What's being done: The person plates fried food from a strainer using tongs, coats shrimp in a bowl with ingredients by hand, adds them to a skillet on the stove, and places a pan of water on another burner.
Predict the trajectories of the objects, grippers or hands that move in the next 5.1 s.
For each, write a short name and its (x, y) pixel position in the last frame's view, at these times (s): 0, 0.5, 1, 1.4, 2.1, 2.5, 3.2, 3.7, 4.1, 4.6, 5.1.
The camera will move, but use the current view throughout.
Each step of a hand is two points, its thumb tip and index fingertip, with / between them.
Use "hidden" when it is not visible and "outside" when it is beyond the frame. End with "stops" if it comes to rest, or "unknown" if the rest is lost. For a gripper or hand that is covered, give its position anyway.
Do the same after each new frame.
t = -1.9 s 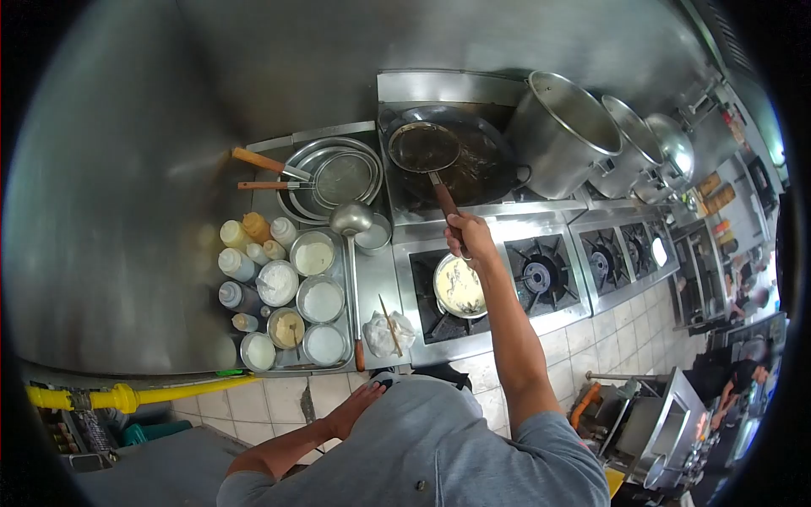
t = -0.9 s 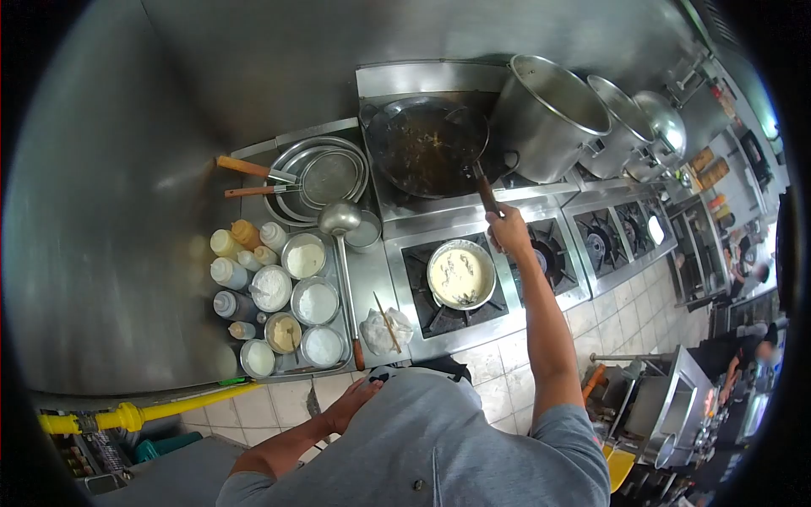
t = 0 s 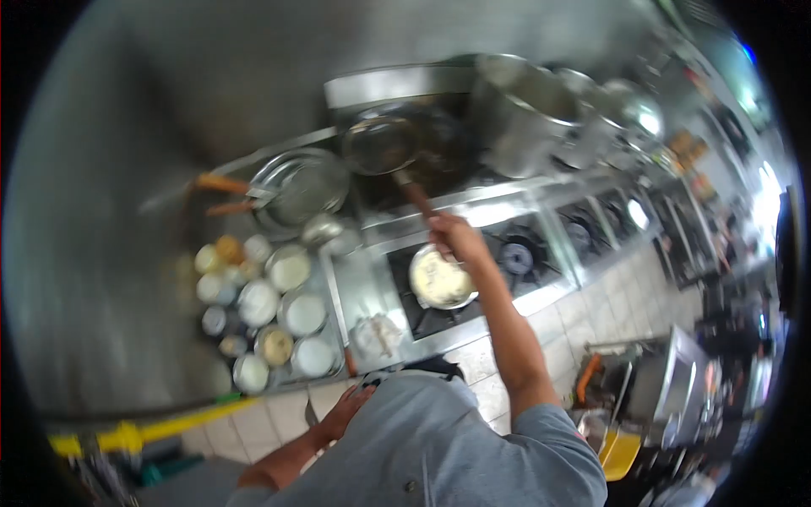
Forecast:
mesh strainer with dark wooden handle: (385, 150) (469, 145) (438, 167) (410, 166) (403, 142) (588, 191) (663, 437) (665, 433) (655, 441) (657, 423) (647, 448)
left hand: (370, 421)/(374, 390) (373, 393)/(376, 362) (374, 391)/(376, 361) (373, 394)/(375, 366) (395, 392)/(394, 370) (524, 392)/(527, 376) (566, 352)/(560, 340) (620, 322)/(615, 316) (619, 311)/(614, 306) (617, 307)/(611, 301) (675, 340)/(675, 334)
right hand: (431, 221)/(430, 227) (493, 223)/(496, 217) (471, 247)/(470, 253) (447, 249)/(445, 258) (447, 228)/(443, 235) (623, 318)/(612, 307) (613, 459)/(622, 461) (627, 429)/(639, 436) (619, 421)/(625, 434) (630, 415)/(638, 426) (602, 444)/(613, 451)

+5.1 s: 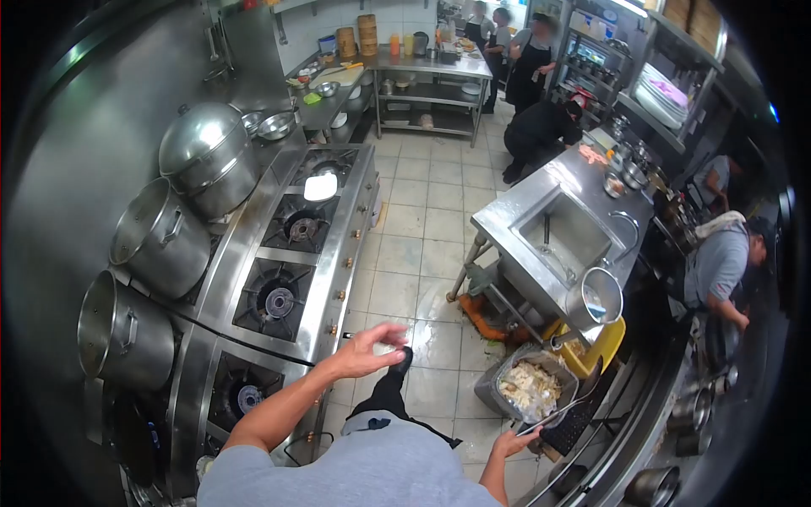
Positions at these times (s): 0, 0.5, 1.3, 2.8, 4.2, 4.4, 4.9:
mesh strainer with dark wooden handle: (584, 385) (533, 396) (202, 378) (151, 498) stops
small steel mixing bowl: hidden hidden hidden hidden (239, 194) (239, 194) (262, 206)
right hand: (517, 437)/(542, 427) (479, 474)/(496, 466) outside outside (365, 365)/(369, 361) (337, 284)/(339, 287) (304, 242)/(313, 258)

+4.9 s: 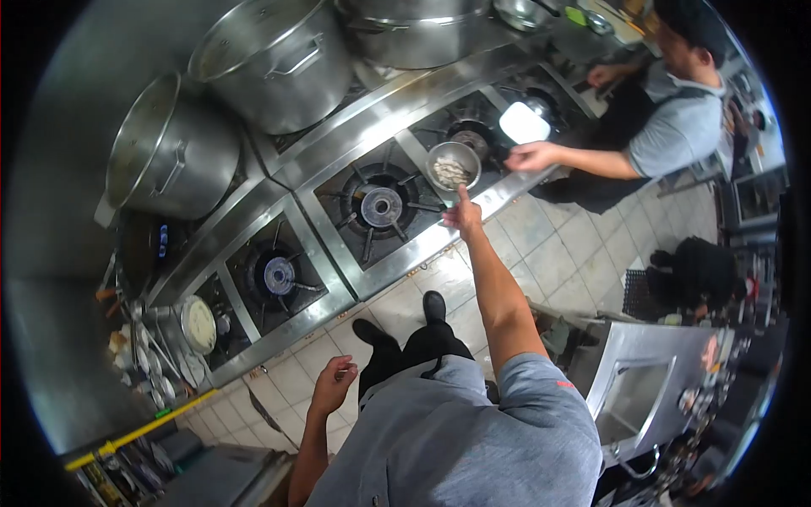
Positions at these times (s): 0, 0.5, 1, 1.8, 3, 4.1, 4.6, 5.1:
small steel mixing bowl: (452, 167) (291, 303) outside (137, 488) (129, 478) (118, 458) (132, 473) (123, 467)
left hand: (355, 369)/(351, 359) (346, 384)/(341, 374) (270, 466)/(262, 458) (201, 476)/(197, 472) (166, 454)/(164, 447) (158, 439)/(156, 434) (169, 446)/(165, 438) (152, 434)/(148, 424)
right hand: (461, 185)/(455, 205) (396, 240)/(396, 248) (254, 433)/(259, 431) (153, 413)/(150, 410) (153, 453)/(151, 451) (148, 427)/(148, 424) (169, 443)/(167, 437) (128, 440)/(129, 434)

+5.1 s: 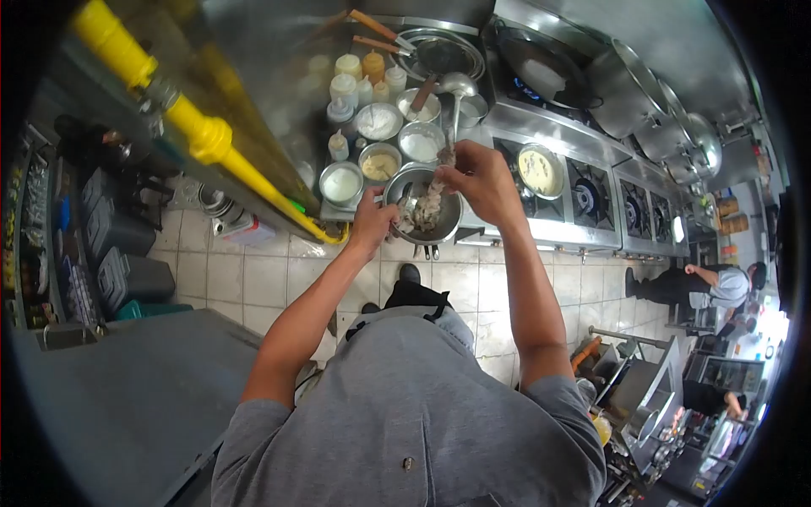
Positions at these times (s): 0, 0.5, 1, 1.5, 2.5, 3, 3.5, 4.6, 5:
small steel mixing bowl: (422, 205) (437, 129) (402, 126) (387, 162) (403, 164) (452, 147) (510, 163) (490, 167) (479, 158)
raw peeled shrimp: (433, 198) (507, 96) (422, 96) hidden hidden (473, 78) (567, 125) hidden hidden
left hand: (396, 212)/(389, 192) (423, 135)/(413, 129) (386, 137)/(373, 127) (371, 175)/(356, 166) (386, 175)/(372, 164) (436, 148)/(427, 142) (495, 163)/(487, 155) (477, 170)/(464, 161) (467, 166)/(454, 149)
right hand: (440, 172)/(447, 166) (517, 80)/(516, 83) (425, 94)/(431, 94) (405, 108)/(411, 109) (423, 96)/(423, 96) (487, 73)/(481, 69) (580, 125)/(576, 119) (543, 185)/(540, 185) (504, 150)/(505, 149)

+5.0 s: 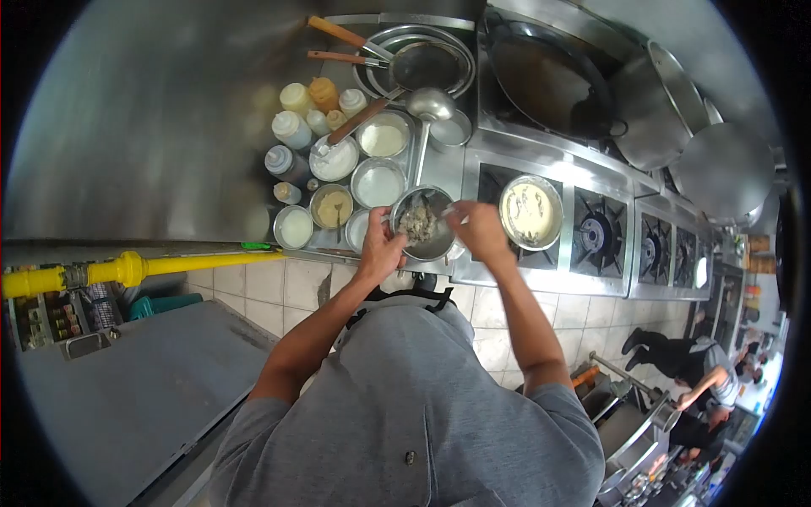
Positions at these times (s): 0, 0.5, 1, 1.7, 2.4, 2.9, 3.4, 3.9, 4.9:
small steel mixing bowl: (423, 223) (397, 226) (395, 208) (345, 249) (342, 245) (365, 238) (478, 197) (466, 225) (448, 215)
raw peeled shrimp: hidden (391, 219) (387, 158) hidden hidden (382, 128) (495, 155) hidden hidden
raw peeled shrimp: hidden hidden hidden (336, 257) (334, 255) (355, 247) (470, 206) (456, 232) (432, 215)
left hand: (404, 236)/(393, 211) (378, 240)/(367, 217) (375, 222)/(365, 206) (328, 272)/(318, 251) (323, 268)/(315, 246) (342, 255)/(336, 233) (451, 206)/(448, 188) (442, 234)/(440, 215) (426, 230)/(416, 206)
right hand: (456, 214)/(461, 210) (396, 226)/(404, 213) (386, 147)/(398, 132) (375, 142)/(386, 139) (380, 132)/(386, 125) (383, 110)/(388, 106) (513, 136)/(519, 125) (563, 207)/(563, 206) (433, 226)/(446, 221)

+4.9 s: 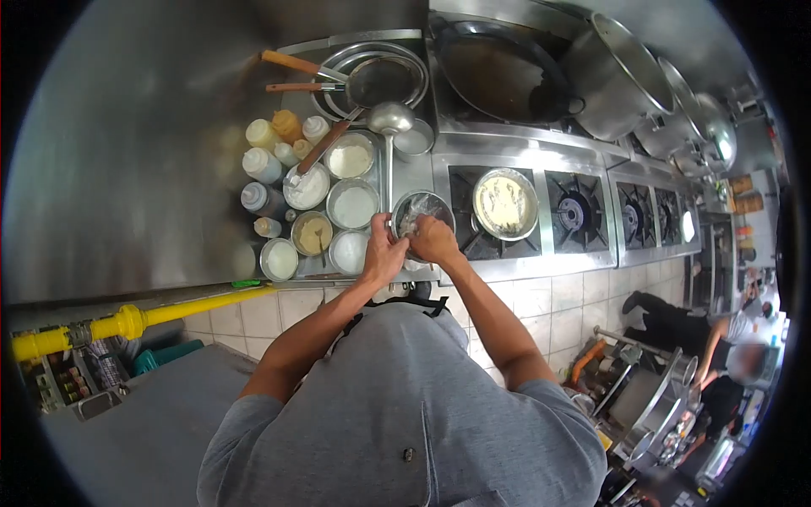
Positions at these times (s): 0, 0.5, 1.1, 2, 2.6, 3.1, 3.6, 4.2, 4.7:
small steel mixing bowl: (423, 222) (391, 232) (359, 244) (336, 266) (364, 250) (448, 185) (437, 220) (482, 260) (533, 345)
raw peeled shrimp: (408, 224) (377, 232) (333, 130) (342, 148) (346, 156) (446, 148) (492, 200) (518, 232) hidden
left hand: (404, 240)/(392, 219) (372, 248)/(362, 226) (342, 261)/(332, 245) (321, 291)/(310, 274) (344, 268)/(337, 251) (424, 197)/(420, 190) (418, 235)/(413, 224) (453, 272)/(452, 255) (520, 340)/(525, 327)
right hand: (411, 236)/(423, 228) (377, 232)/(389, 224) (338, 135)/(351, 127) (345, 169)/(352, 165) (348, 142)/(352, 135) (460, 123)/(460, 112) (522, 194)/(525, 191) (548, 260)/(552, 256) (432, 459)/(428, 457)

